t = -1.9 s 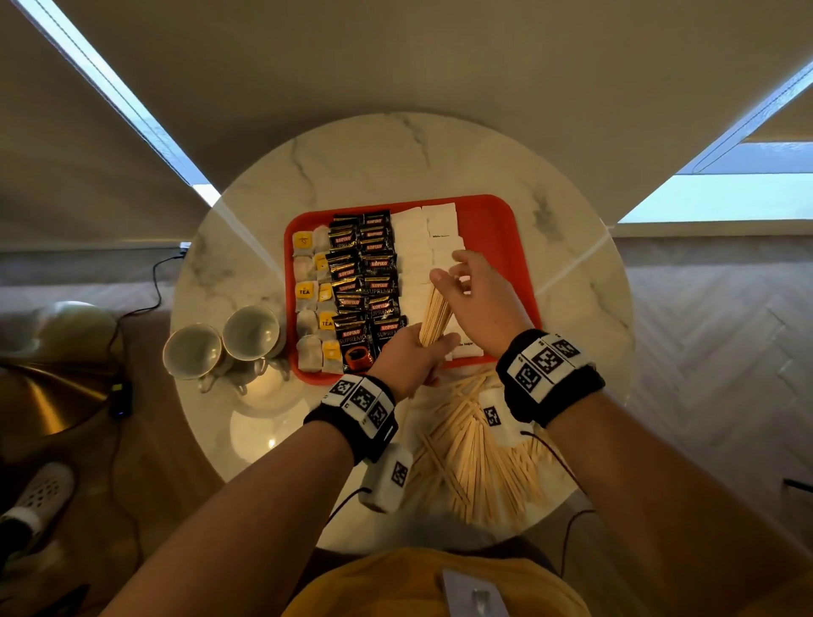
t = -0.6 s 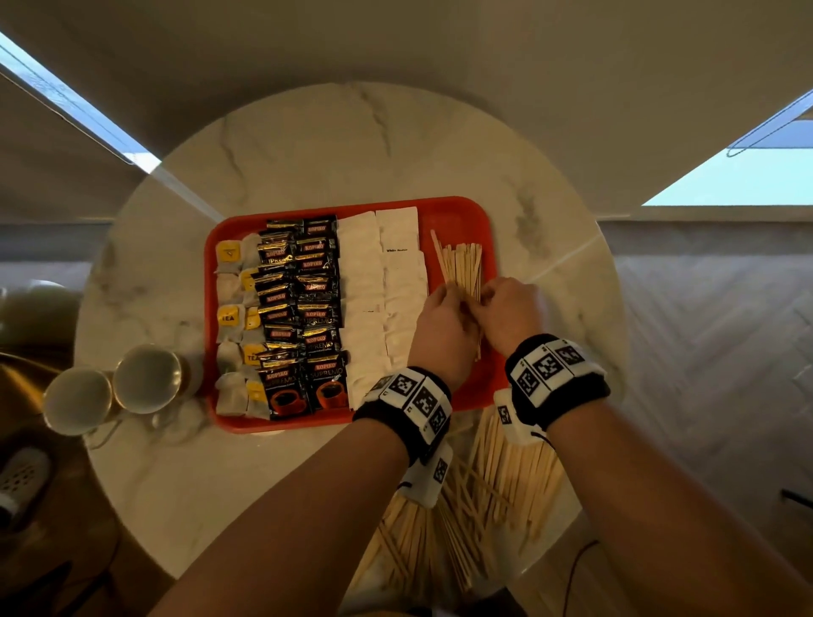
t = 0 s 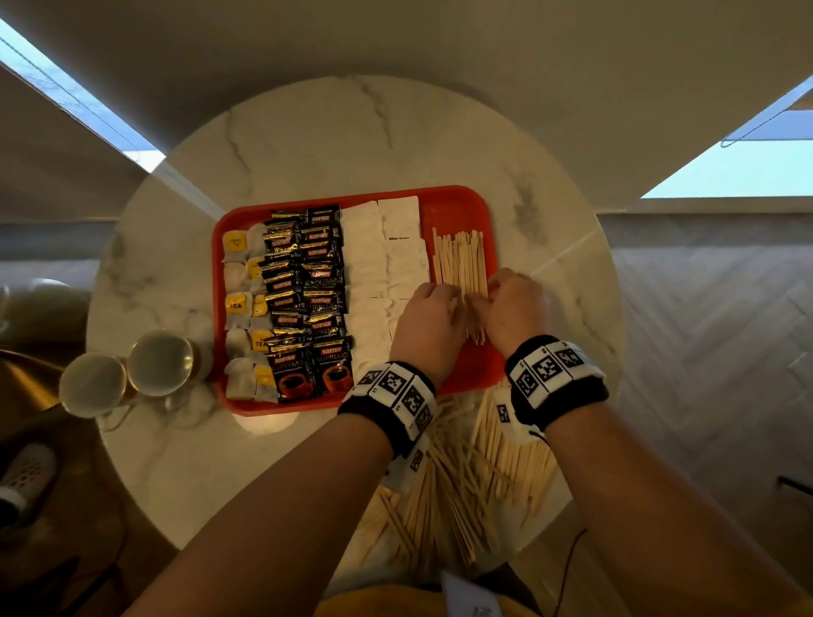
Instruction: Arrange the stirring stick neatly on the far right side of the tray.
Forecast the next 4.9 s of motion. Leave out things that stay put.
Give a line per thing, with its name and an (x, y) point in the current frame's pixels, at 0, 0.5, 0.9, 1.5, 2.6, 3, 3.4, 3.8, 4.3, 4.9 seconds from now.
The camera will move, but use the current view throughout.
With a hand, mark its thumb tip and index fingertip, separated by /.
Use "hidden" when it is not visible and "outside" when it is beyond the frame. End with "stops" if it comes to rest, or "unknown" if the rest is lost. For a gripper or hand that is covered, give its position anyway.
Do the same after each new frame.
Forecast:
bundle of wooden stirring sticks: (438, 496) (438, 496) (409, 492) (395, 505) (383, 467) (384, 456) (360, 457) (360, 447) (357, 442) (318, 400)
left hand: (458, 303)/(455, 291) (379, 452)/(376, 430) (385, 485)/(349, 429) (406, 510)/(363, 435) (382, 521)/(357, 464) (350, 475)/(358, 442) (354, 463)/(350, 448) (355, 468)/(346, 448) (363, 449)/(348, 437) (337, 405)/(344, 412)
right hand: (473, 288)/(491, 283) (432, 454)/(464, 440) (416, 472)/(439, 441) (388, 470)/(405, 489) (391, 501)/(396, 515) (396, 493)/(398, 501) (398, 456)/(410, 462) (401, 440)/(389, 422) (381, 427)/(373, 420) (397, 377)/(395, 370)

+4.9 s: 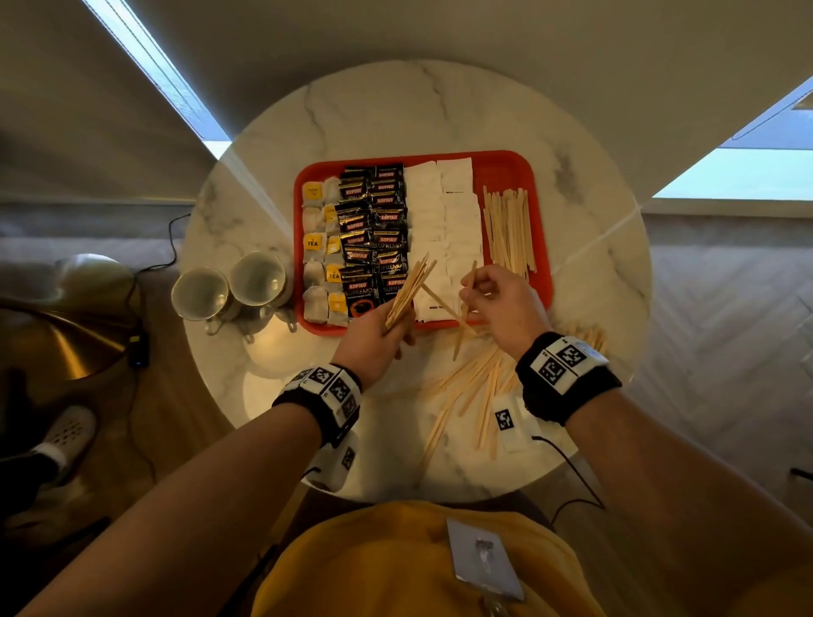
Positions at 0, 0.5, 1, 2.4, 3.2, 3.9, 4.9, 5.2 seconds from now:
bundle of wooden stirring sticks: (396, 309) (422, 322) (426, 318) (393, 252) (404, 238) (431, 218) (425, 307) (426, 317)
left hand: (413, 313)/(418, 320) (442, 302)/(446, 316) (447, 302)/(450, 310) (419, 234)/(415, 253) (433, 215)/(420, 241) (469, 231)/(461, 253) (439, 335)/(431, 344) (445, 336)/(438, 344)
right hand: (465, 290)/(463, 284) (446, 295)/(444, 297) (444, 295)/(448, 298) (425, 343)/(412, 336) (401, 360)/(415, 339) (427, 321)/(431, 318) (440, 208)/(423, 229) (439, 238)/(427, 253)

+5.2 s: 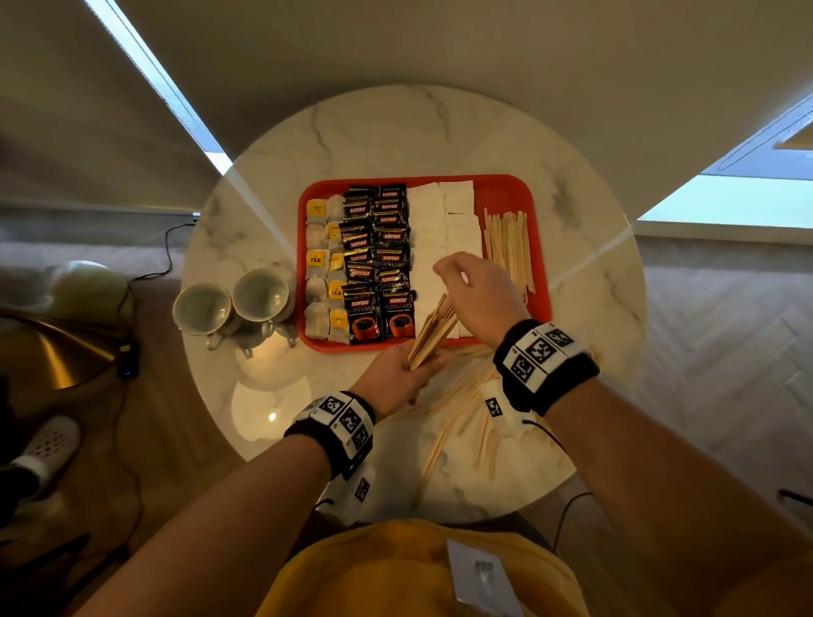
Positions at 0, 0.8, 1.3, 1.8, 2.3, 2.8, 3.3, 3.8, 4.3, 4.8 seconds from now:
bundle of wooden stirring sticks: (429, 337) (443, 337) (403, 249) (440, 259) (408, 299) (421, 322) (438, 323) (478, 274) (517, 238) (509, 247)
left hand: (448, 356)/(440, 364) (468, 342)/(456, 348) (437, 232)/(428, 256) (471, 275)/(458, 313) (429, 318)/(413, 345) (446, 340)/(424, 356) (469, 331)/(451, 345) (496, 289)/(481, 309) (528, 262)/(519, 268) (505, 251)/(499, 262)
right hand: (444, 260)/(432, 275) (425, 284)/(425, 290) (416, 370)/(425, 375) (430, 341)/(426, 326) (451, 203)/(447, 207) (426, 253)/(416, 280) (437, 253)/(429, 290) (483, 211)/(490, 210) (513, 250)/(512, 265) (511, 246)/(512, 247)

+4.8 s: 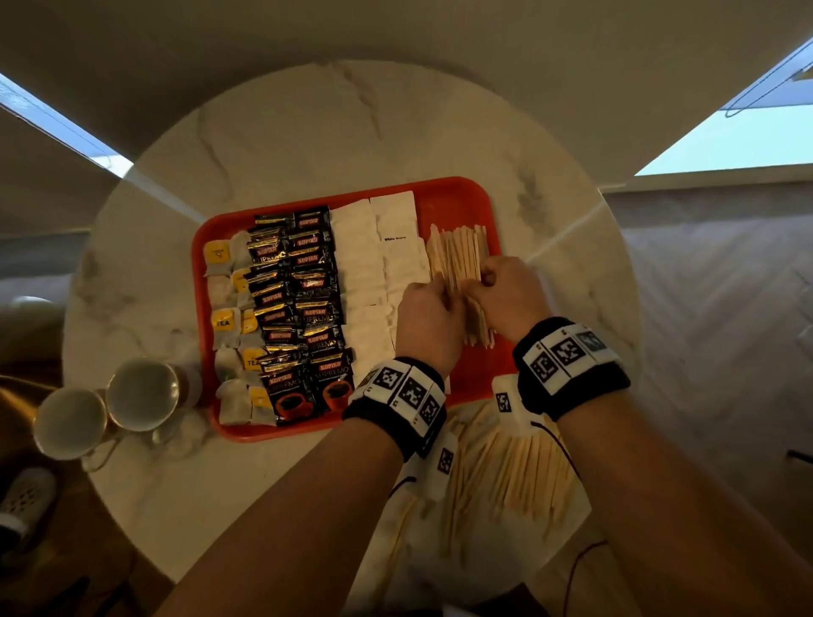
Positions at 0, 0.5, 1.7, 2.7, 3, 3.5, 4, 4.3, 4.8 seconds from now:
bundle of wooden stirring sticks: (531, 471) (531, 471) (534, 439) (450, 429) (447, 417) (439, 409) (440, 393) (449, 386) (379, 330)
left hand: (456, 289)/(452, 300) (452, 299)/(446, 291) (426, 468)/(424, 431) (430, 475)/(422, 439) (423, 452)/(420, 431) (435, 456)/(428, 415) (448, 428)/(433, 404) (460, 425)/(443, 407) (405, 341)/(392, 353)
right hand: (464, 279)/(467, 277) (466, 284)/(483, 267) (535, 440)/(578, 444) (430, 472)/(432, 475) (432, 461)/(440, 466) (474, 359)/(469, 361) (468, 336)/(459, 353) (463, 327)/(436, 357) (426, 423)/(420, 433)

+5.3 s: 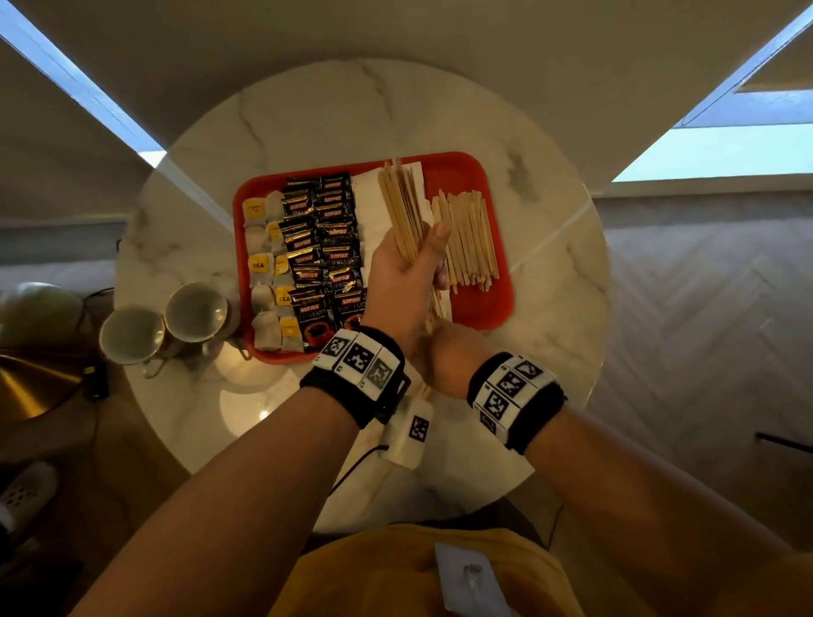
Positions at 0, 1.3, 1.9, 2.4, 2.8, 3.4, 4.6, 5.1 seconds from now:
bundle of wooden stirring sticks: (412, 235) (416, 319) (424, 339) (466, 255) (474, 229) (468, 229) (463, 232) (463, 233)
left hand: (442, 228)/(440, 246) (433, 342)/(424, 352) (448, 344)/(446, 348) (470, 288)/(454, 265) (479, 231)/(490, 250) (461, 229)/(458, 241) (468, 241)/(442, 220) (463, 239)/(442, 218)
right hand: (411, 349)/(425, 350) (437, 166)/(422, 183) (393, 271)/(398, 299) (463, 272)/(455, 293) (486, 236)/(489, 259) (476, 228)/(484, 237) (474, 222)/(488, 219) (475, 222)/(486, 225)

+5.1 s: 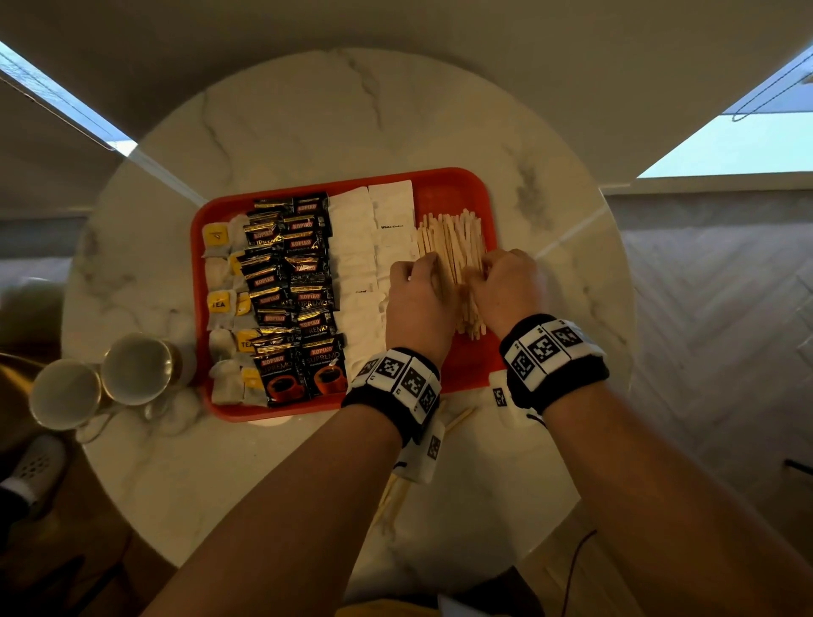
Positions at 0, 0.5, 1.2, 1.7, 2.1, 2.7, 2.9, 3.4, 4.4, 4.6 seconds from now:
small bunch of wooden stirring sticks: (394, 496) (394, 496) (394, 496) (317, 608) (305, 604) (288, 614) (292, 603) (295, 584) (292, 601) (295, 599)
left hand: (455, 282)/(431, 253) (455, 280)/(436, 254) (344, 475)/(338, 447) (353, 520)/(332, 461) (322, 497)/(332, 458) (347, 493)/(338, 451) (354, 501)/(337, 460) (338, 461)/(343, 438) (344, 478)/(350, 444) (347, 475)/(350, 441)
right hand: (470, 262)/(484, 262) (482, 257)/(491, 262) (437, 440)/(422, 412) (420, 447)/(406, 435) (409, 456)/(395, 447) (373, 503)/(357, 450) (376, 468)/(374, 449) (374, 459)/(371, 437) (376, 455)/(373, 442) (382, 457)/(377, 443)

